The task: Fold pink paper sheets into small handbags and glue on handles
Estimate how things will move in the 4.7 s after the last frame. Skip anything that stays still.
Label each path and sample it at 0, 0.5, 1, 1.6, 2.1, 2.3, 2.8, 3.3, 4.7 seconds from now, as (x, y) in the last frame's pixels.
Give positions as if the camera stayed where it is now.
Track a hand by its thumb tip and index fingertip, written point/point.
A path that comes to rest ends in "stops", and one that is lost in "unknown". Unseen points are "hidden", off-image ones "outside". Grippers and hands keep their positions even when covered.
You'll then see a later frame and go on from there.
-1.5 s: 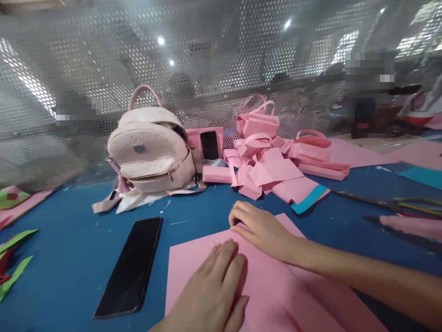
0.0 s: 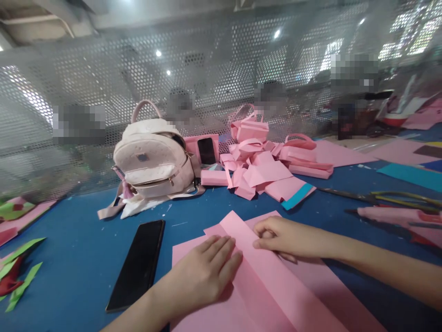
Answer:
folded pink paper sheet: (259, 277) (239, 261) (237, 253) (239, 255) (240, 255) (239, 255) (238, 259) (238, 260) (247, 257)
left hand: (227, 268)/(240, 252) (206, 263)/(230, 240) (204, 264)/(229, 241) (205, 264)/(233, 243) (207, 263)/(234, 243) (205, 265)/(231, 237) (204, 265)/(226, 231) (204, 266)/(227, 231) (233, 294)/(250, 264)
right hand: (251, 242)/(268, 247) (247, 254)/(236, 219) (247, 262)/(234, 225) (246, 265)/(235, 226) (247, 266)/(235, 227) (246, 266)/(235, 228) (246, 270)/(231, 229) unknown

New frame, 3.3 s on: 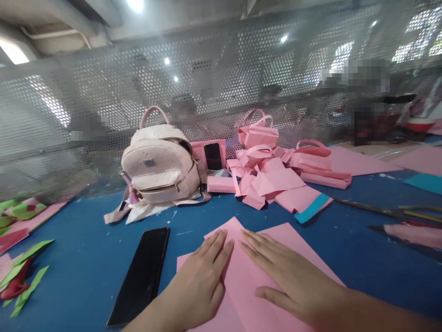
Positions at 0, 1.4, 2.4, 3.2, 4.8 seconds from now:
folded pink paper sheet: (247, 279) (257, 275) (262, 281) stops
left hand: (210, 283)/(234, 244) (242, 318)/(261, 284) (232, 309)/(262, 289) (237, 312)/(256, 271) outside/(261, 267)

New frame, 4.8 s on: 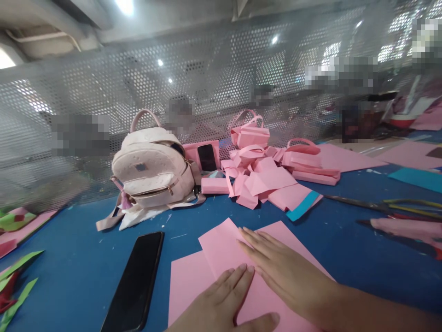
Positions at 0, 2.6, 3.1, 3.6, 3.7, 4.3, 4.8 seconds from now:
folded pink paper sheet: (256, 279) (255, 300) (259, 301) (259, 304) (259, 297) (254, 291) (254, 288)
left hand: outside/(254, 267) outside/(277, 322) outside/(281, 322) outside/(280, 324) outside/(279, 322) outside/(277, 317) outside/(278, 315)

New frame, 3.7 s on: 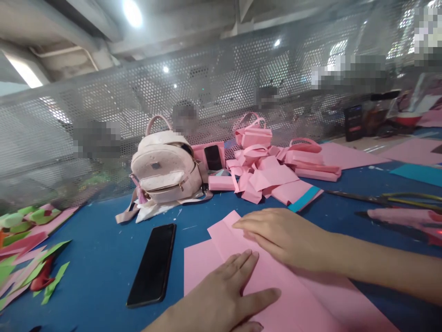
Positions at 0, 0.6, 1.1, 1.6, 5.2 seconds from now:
folded pink paper sheet: (262, 272) (259, 270) (259, 268) (259, 266) (285, 300)
left hand: outside/(280, 293) outside/(279, 289) (265, 331)/(280, 287) (255, 312)/(277, 287) (274, 322)/(285, 297)
right hand: (256, 235)/(235, 233) (242, 248)/(227, 235) (232, 245)/(220, 225) (266, 257)/(248, 238) unknown

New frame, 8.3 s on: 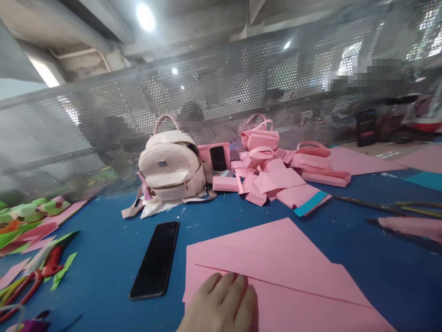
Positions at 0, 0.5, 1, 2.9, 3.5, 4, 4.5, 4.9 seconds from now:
folded pink paper sheet: (266, 288) (265, 289) (259, 286) (255, 277) (259, 280) (263, 281) (266, 285) (271, 293)
left hand: (242, 295)/(252, 287) (229, 270)/(230, 278) (218, 269)/(222, 279) unknown

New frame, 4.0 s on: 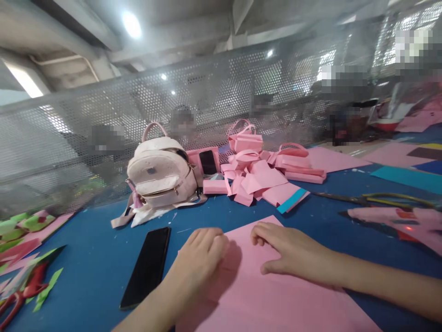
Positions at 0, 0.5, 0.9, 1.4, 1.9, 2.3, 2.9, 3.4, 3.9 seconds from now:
folded pink paper sheet: (249, 277) (251, 280) (254, 286) (263, 284) (280, 292) (256, 284) (235, 280) (262, 284) (264, 281)
left hand: (217, 258)/(220, 249) (227, 257)/(229, 248) (225, 246)/(226, 259) (191, 257)/(197, 272) (214, 255)/(220, 263) (193, 255)/(200, 262) (167, 258)/(172, 266) (193, 254)/(198, 261) (216, 257)/(222, 263)
right hand: (265, 268)/(261, 250) (252, 252)/(244, 249) (240, 241)/(240, 251) (255, 239)/(262, 249) (233, 256)/(230, 265) (249, 247)/(262, 260) (280, 227)/(296, 240) (260, 245)/(256, 253) (253, 244)/(257, 255)

